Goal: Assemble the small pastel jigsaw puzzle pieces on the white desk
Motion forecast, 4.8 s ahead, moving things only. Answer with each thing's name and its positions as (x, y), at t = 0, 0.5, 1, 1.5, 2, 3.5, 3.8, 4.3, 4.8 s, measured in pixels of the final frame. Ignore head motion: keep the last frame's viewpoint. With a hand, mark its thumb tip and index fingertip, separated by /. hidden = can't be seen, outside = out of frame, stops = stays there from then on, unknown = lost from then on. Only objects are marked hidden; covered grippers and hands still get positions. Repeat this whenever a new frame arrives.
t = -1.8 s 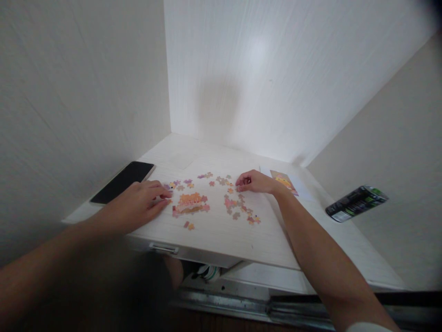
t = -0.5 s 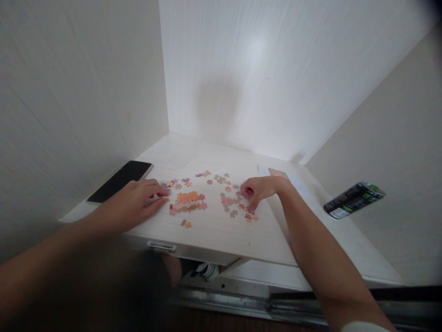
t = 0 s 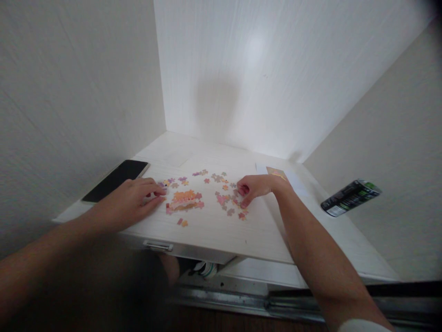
dark pink puzzle piece: hidden hidden (149, 206) (149, 206) (150, 208) (197, 197) (199, 200) stops
left hand: (165, 200)/(166, 196) (163, 198)/(165, 194) (143, 185)/(144, 184) (144, 204)/(153, 201) (146, 207)/(150, 209) (188, 199)/(191, 192) (191, 207)/(199, 201) (190, 208)/(198, 201) (177, 199)/(184, 192)
right hand: (243, 209)/(247, 197) (229, 217)/(228, 207) (217, 203)/(214, 199) (216, 200)/(218, 198) (215, 191)/(218, 192) (203, 199)/(198, 201) (204, 201)/(201, 205) (204, 202)/(200, 206) (208, 203)/(200, 208)

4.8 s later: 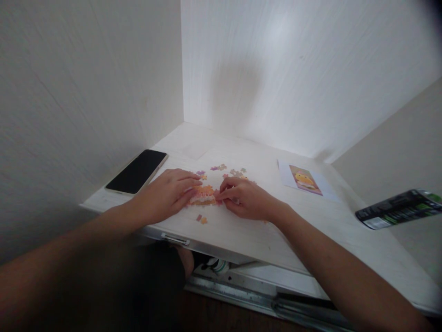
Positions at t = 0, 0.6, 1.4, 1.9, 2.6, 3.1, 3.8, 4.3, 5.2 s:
left hand: (195, 193)/(203, 186) (162, 186)/(171, 180) (177, 192)/(182, 188) (181, 192)/(185, 192) (167, 186)/(170, 185) (171, 189)/(173, 185) (181, 188)/(184, 186) (179, 188)/(181, 188) (172, 185)/(183, 180)
right hand: (227, 201)/(218, 205) (230, 187)/(219, 186) (229, 188)/(219, 187) (228, 190)/(218, 189) (227, 189)/(218, 188) (231, 180)/(224, 180) (254, 161)/(250, 157) (248, 167)/(244, 163) (233, 182)/(225, 177)

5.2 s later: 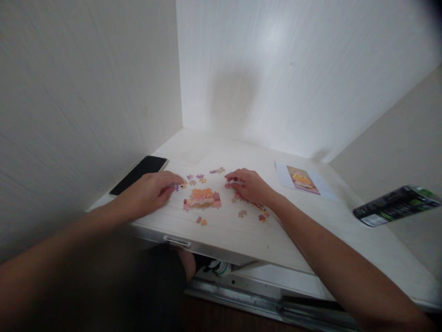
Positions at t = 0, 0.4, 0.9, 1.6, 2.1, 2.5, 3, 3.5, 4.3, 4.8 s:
left hand: (173, 189)/(184, 184) (173, 188)/(182, 184) (176, 189)/(181, 184) (176, 189)/(180, 184) (177, 190)/(182, 187) (178, 192)/(181, 193) stops
right hand: (232, 184)/(225, 180) (239, 177)/(231, 173) (246, 178)/(244, 172) (246, 188)/(247, 184) (244, 187)/(244, 184) (252, 197)/(253, 191) (244, 199)/(248, 192) (241, 201)/(237, 195) (238, 200)/(232, 198) (232, 207)/(230, 195)

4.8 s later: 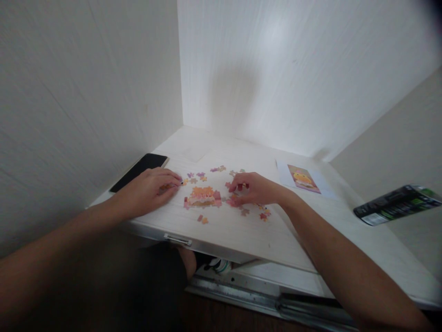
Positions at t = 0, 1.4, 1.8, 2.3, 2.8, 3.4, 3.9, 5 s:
partly assembled orange and pink puzzle section: (202, 197) (203, 204) (215, 206) stops
dark pink puzzle piece: (217, 195) (214, 202) (227, 205) stops
joined pink and grey puzzle pieces: (231, 200) (222, 189) (217, 188) (217, 189) (216, 188) (221, 184) (221, 184) (217, 184)
left hand: (179, 190)/(182, 189) (194, 213)/(204, 208) (205, 221)/(216, 211) (208, 220)/(217, 210) (206, 219)/(216, 210) (197, 181)/(205, 175) (199, 183)/(207, 175) (203, 180)/(201, 181)
right hand: (233, 205)/(231, 193) (226, 192)/(225, 188) (223, 189)/(217, 189) (224, 191)/(215, 189) (225, 190)/(217, 189) (231, 187)/(221, 184) (230, 188)/(222, 183) (227, 189)/(220, 187)

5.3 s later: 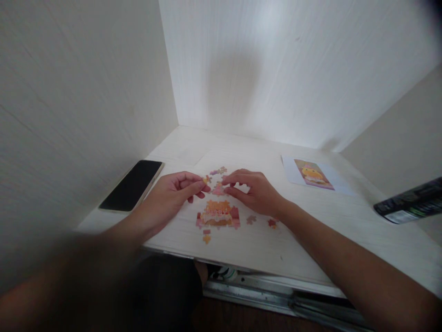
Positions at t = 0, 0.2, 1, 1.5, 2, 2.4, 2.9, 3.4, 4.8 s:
yellow puzzle piece: (206, 182) (218, 188) (220, 188) (222, 195) stops
left hand: (207, 182)/(207, 186) (219, 192)/(217, 196) (217, 190)/(220, 195) (211, 198)/(219, 196) (211, 197)/(217, 196) (210, 198)/(217, 196) (209, 199)/(218, 197) (201, 190)/(211, 187) (152, 201)/(163, 197)
right hand: (226, 191)/(220, 188) (224, 193)/(219, 191) (229, 191)/(220, 189) (232, 195)/(225, 197) (228, 197)/(224, 200) (229, 198)/(224, 200) (228, 200)/(222, 199) (237, 180)/(228, 179) (242, 171)/(241, 169)

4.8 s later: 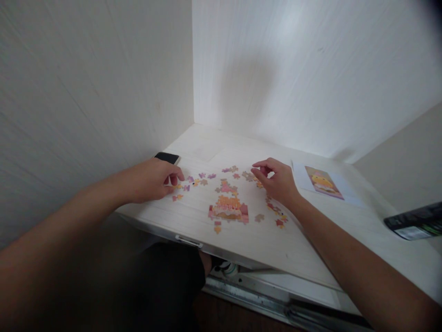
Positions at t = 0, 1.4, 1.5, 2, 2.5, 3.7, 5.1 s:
pink and orange puzzle piece: (269, 200) (269, 200) (269, 200) (274, 205) (272, 198) (239, 191) (233, 187)
left hand: (171, 188)/(179, 186) (203, 193)/(205, 193) (208, 195)/(209, 197) (221, 205)/(222, 203) (228, 208)/(231, 195) (233, 212)/(238, 199) (231, 189)/(230, 187)
right hand: (255, 170)/(253, 168) (276, 203)/(279, 199) (278, 206)/(278, 201) (280, 212)/(277, 209) (276, 201)/(275, 200) (243, 193)/(238, 191) (236, 189)/(238, 184)

